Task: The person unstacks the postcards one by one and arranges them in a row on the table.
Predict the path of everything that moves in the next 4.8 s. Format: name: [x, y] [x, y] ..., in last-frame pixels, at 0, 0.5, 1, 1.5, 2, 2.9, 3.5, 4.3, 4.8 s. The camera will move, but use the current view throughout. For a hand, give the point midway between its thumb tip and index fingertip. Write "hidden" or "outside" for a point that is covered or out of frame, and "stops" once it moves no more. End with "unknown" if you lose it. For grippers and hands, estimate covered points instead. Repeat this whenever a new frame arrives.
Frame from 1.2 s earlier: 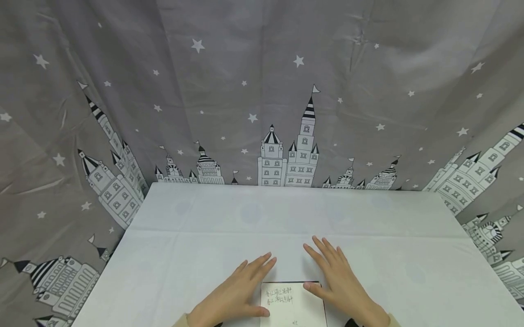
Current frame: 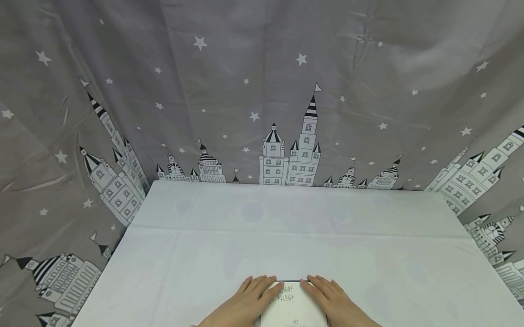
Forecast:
white postcard with handwriting: [294, 307] [294, 307] [292, 301] [283, 284] [274, 269] [262, 256] [255, 251] [245, 241] [241, 236]
left hand: [272, 307] [271, 307] [268, 301] [254, 285] [245, 271] [231, 259] [225, 252] [218, 242] [214, 236]
right hand: [294, 306] [295, 307] [293, 302] [289, 286] [280, 271] [268, 258] [261, 253] [252, 243] [247, 237]

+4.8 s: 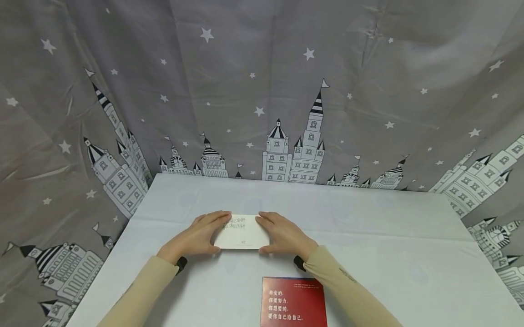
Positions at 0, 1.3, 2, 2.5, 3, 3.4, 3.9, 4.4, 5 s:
white postcard with handwriting: [242, 232] [235, 215] stops
left hand: [215, 231] [209, 214] [210, 210] [211, 210] [211, 210] [211, 211] [216, 211] [225, 216] [233, 226]
right hand: [248, 233] [239, 215] [238, 213] [238, 212] [238, 213] [238, 212] [244, 211] [248, 214] [265, 220]

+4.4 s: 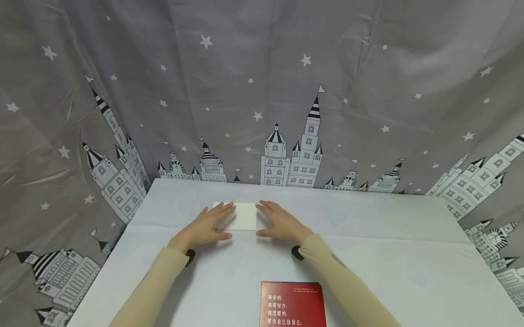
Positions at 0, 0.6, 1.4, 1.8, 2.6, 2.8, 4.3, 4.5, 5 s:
left hand: [224, 220] [231, 229] [242, 241] [244, 246] [250, 270] [254, 280] [268, 309] stops
right hand: [247, 218] [264, 224] [286, 239] [297, 247] [314, 262] [314, 274] [301, 310] [300, 311] [297, 311]

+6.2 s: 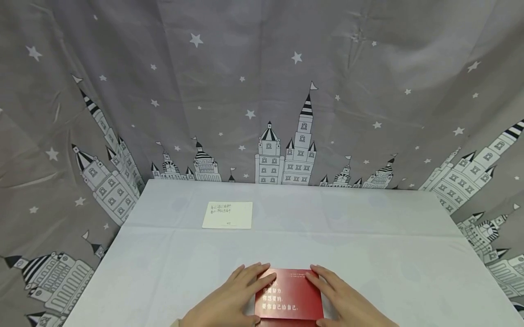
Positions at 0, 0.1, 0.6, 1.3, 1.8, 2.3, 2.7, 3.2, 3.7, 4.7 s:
red postcard with lines of small white text: [289, 293] [289, 292] [288, 282] [286, 275] [285, 267] [286, 260] [285, 254] [284, 247] [283, 243] [280, 231]
left hand: [262, 294] [259, 293] [257, 284] [254, 276] [254, 268] [255, 261] [255, 253] [254, 247] unknown
right hand: [298, 294] [299, 292] [298, 285] [297, 277] [296, 269] [295, 263] [294, 255] [293, 249] [291, 244] [287, 231]

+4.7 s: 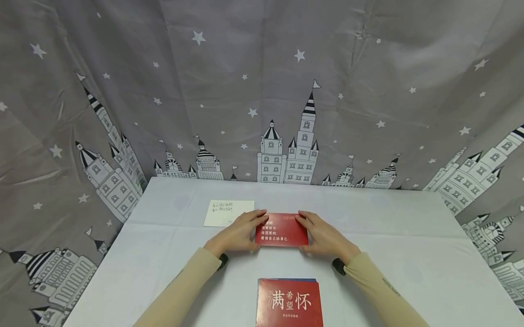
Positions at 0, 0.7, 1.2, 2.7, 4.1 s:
red postcard with lines of small white text: [282, 230] [282, 224] [281, 220] [279, 216] [279, 216]
left hand: [254, 230] [254, 224] [254, 221] stops
right hand: [288, 231] [287, 225] [286, 221] [284, 216] [284, 216]

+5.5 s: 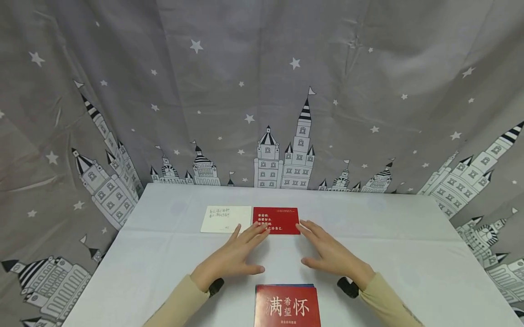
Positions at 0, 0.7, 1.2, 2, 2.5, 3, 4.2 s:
left hand: [257, 249] [256, 262] [258, 277] [262, 302] [264, 307] [267, 311] [268, 307]
right hand: [290, 241] [294, 261] [295, 281] [290, 304] [287, 310] stops

